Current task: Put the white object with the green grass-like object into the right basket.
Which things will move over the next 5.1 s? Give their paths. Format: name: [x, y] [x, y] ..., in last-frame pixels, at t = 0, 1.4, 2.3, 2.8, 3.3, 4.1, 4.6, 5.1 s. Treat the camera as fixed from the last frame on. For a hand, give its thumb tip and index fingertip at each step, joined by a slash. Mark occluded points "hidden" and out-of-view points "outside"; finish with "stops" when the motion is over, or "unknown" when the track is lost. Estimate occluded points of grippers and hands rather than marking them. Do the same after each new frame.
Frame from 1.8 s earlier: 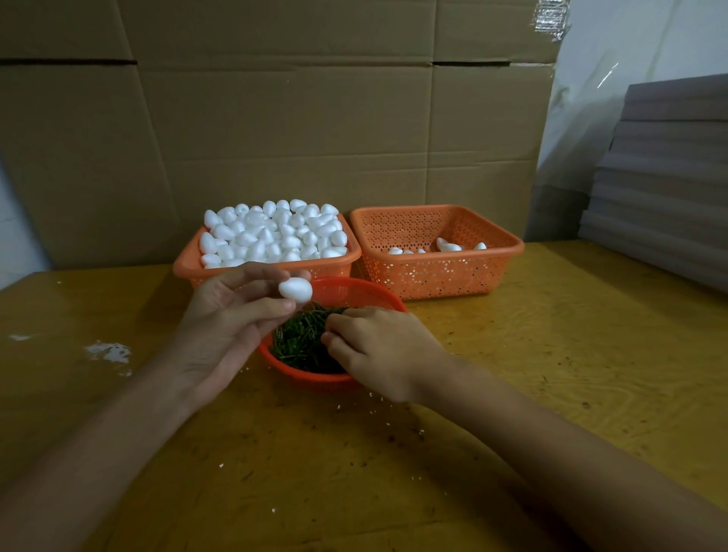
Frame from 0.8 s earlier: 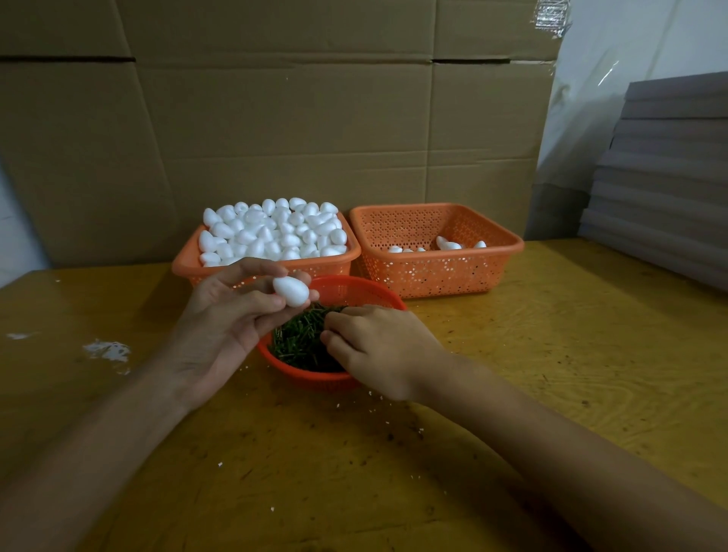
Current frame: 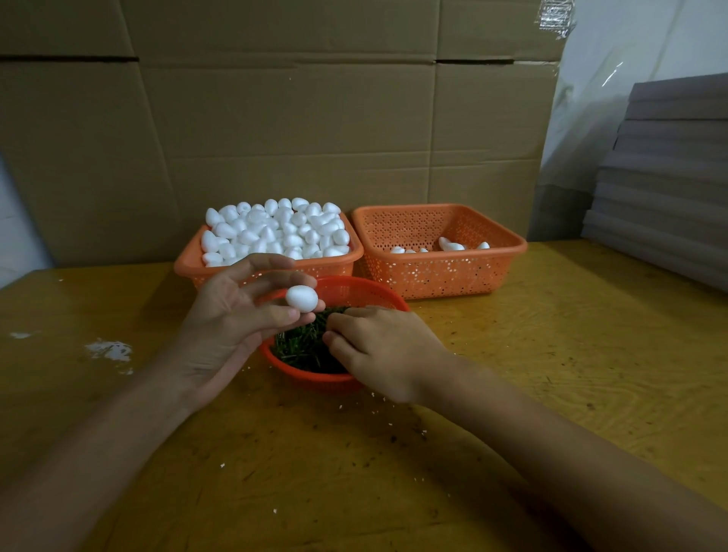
white foam egg: [301, 298] [314, 308] [307, 294] [303, 287] stops
left hand: [299, 312]/[298, 261] [313, 327]/[321, 286] [307, 304]/[311, 270] [300, 292]/[306, 267] [289, 282]/[293, 259] [288, 280]/[298, 258] stops
right hand: [326, 332]/[342, 344] [326, 333]/[341, 345] [323, 344]/[325, 344] [344, 286]/[343, 290] [340, 301]/[338, 293] [331, 319]/[344, 312] [354, 290]/[349, 289] [340, 298]/[334, 294]

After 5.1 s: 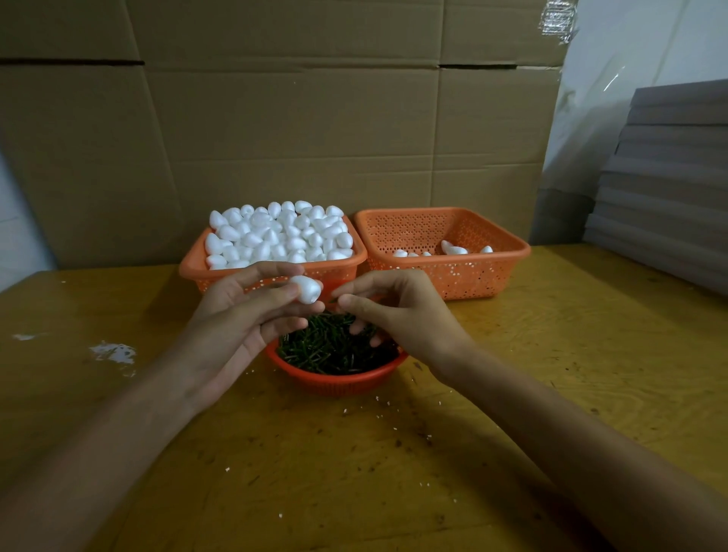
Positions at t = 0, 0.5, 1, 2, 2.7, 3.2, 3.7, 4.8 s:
white foam egg: [305, 289] [304, 292] [310, 298] [333, 315] [332, 317] [382, 244] hidden hidden
short green stem: [330, 302] [331, 294] [331, 302] hidden hidden [385, 262] hidden hidden
left hand: [297, 286]/[305, 267] [300, 295]/[305, 272] [306, 304]/[310, 279] [333, 328]/[339, 296] [335, 332]/[336, 301] [313, 297]/[313, 278] [320, 307]/[325, 307] [317, 297]/[327, 303]
right hand: [345, 301]/[339, 298] [346, 298]/[352, 293] [342, 306]/[348, 301] [326, 335]/[348, 310] [332, 334]/[347, 311] [384, 269]/[399, 263] [467, 243]/[473, 239] [337, 339]/[345, 348]

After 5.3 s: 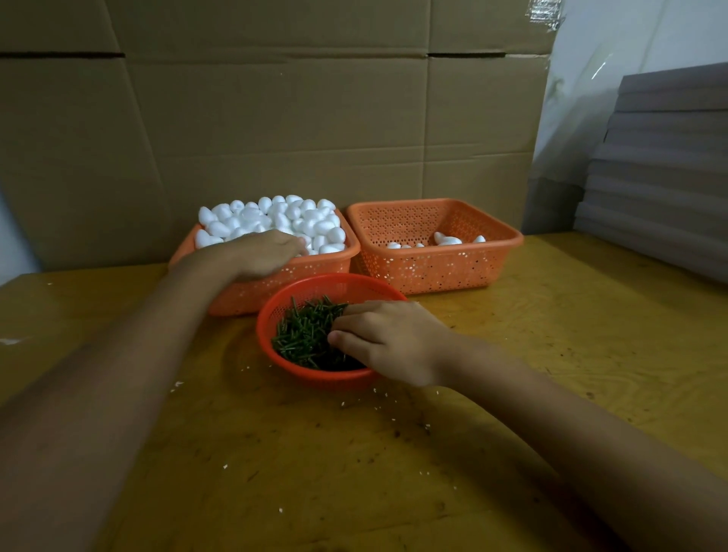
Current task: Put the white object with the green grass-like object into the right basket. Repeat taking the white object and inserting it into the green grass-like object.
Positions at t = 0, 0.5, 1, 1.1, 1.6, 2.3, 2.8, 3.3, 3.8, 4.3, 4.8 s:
white foam egg: hidden hidden [291, 223] [299, 232] [330, 280] [324, 282] [335, 295] [334, 305] [337, 306] [323, 299] [332, 296]
left hand: [304, 240]/[305, 251] [293, 265]/[291, 249] [302, 225]/[292, 200] [310, 230]/[303, 209] [326, 284]/[333, 265] [321, 295]/[326, 270] [337, 313]/[346, 289] [353, 326]/[353, 292] [349, 326]/[358, 292] [338, 313]/[350, 284] [333, 313]/[341, 266]

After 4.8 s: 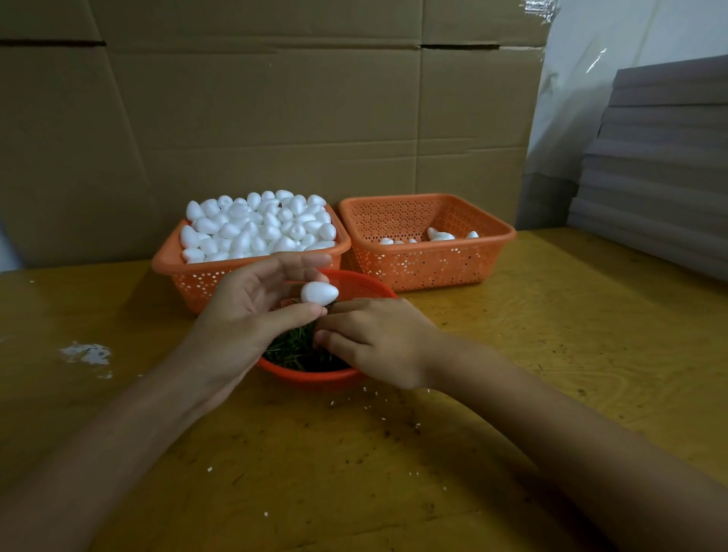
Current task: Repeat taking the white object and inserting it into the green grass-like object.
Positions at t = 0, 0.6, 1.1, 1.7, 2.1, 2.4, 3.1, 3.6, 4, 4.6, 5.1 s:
white foam egg: [320, 294] [328, 299] [319, 298] [318, 292] [325, 304] [326, 306] [320, 289] [295, 267] [297, 275] [303, 278] [306, 278]
short green stem: hidden hidden hidden hidden hidden hidden hidden hidden [344, 283] [356, 284] [354, 306]
left hand: [321, 310]/[330, 263] [327, 323]/[329, 285] [333, 324]/[326, 266] [326, 313]/[327, 276] [334, 330]/[334, 264] [340, 334]/[329, 287] [335, 308]/[333, 263] [297, 265]/[293, 247] [308, 292]/[299, 261] [315, 298]/[312, 269] [314, 294]/[312, 265]
right hand: [321, 330]/[321, 335] [322, 329]/[323, 327] [321, 329]/[318, 330] [322, 328]/[323, 335] [323, 328]/[330, 334] [324, 329]/[335, 339] [318, 340]/[320, 336] [329, 313]/[332, 298] [356, 274]/[359, 260] [361, 275]/[361, 251] [344, 293]/[358, 279]

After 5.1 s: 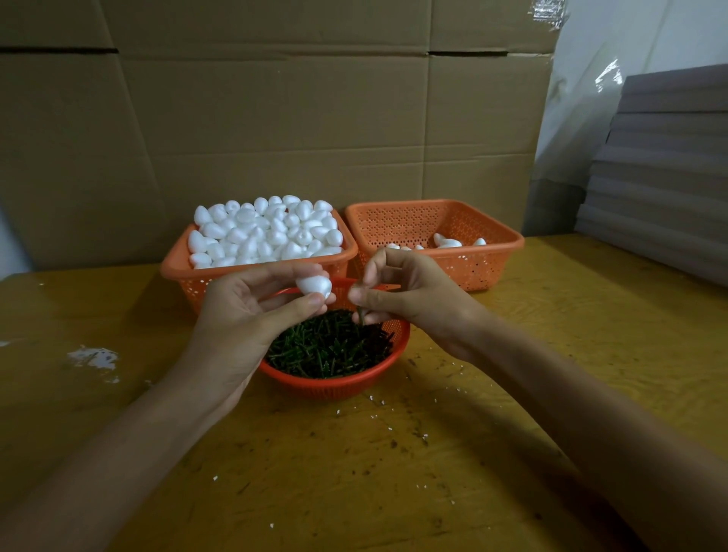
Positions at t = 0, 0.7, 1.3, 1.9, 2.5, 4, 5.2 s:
white foam egg: [314, 286] [317, 286] [319, 289] [315, 286] [323, 292] [333, 308] [319, 291]
left hand: [321, 302]/[320, 272] [320, 305]/[323, 275] [323, 304]/[326, 275] [318, 301]/[322, 273] [328, 306]/[332, 280] [339, 324]/[343, 294] [322, 300]/[325, 277]
right hand: [351, 301]/[365, 287] [355, 302]/[364, 291] [331, 347]/[315, 343] [350, 301]/[351, 288] [352, 293]/[363, 278] [354, 296]/[356, 267] [351, 307]/[348, 280]

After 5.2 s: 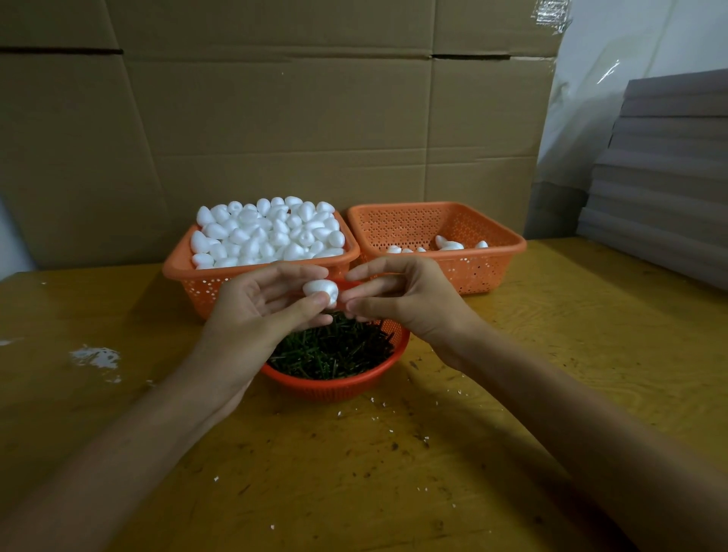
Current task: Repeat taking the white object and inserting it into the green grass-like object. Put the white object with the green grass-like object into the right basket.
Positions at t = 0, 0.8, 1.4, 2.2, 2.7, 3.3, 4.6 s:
left hand: [324, 301]/[327, 279] [320, 300]/[325, 277] [331, 319]/[335, 290] [330, 317]/[333, 289] [329, 318]/[332, 288] [331, 324]/[333, 291] [331, 315]/[325, 278]
right hand: [352, 309]/[350, 282] [364, 318]/[361, 293] [355, 324]/[348, 303] [362, 313]/[341, 289] [360, 319]/[343, 300] [358, 323]/[366, 291] [344, 321]/[343, 294]

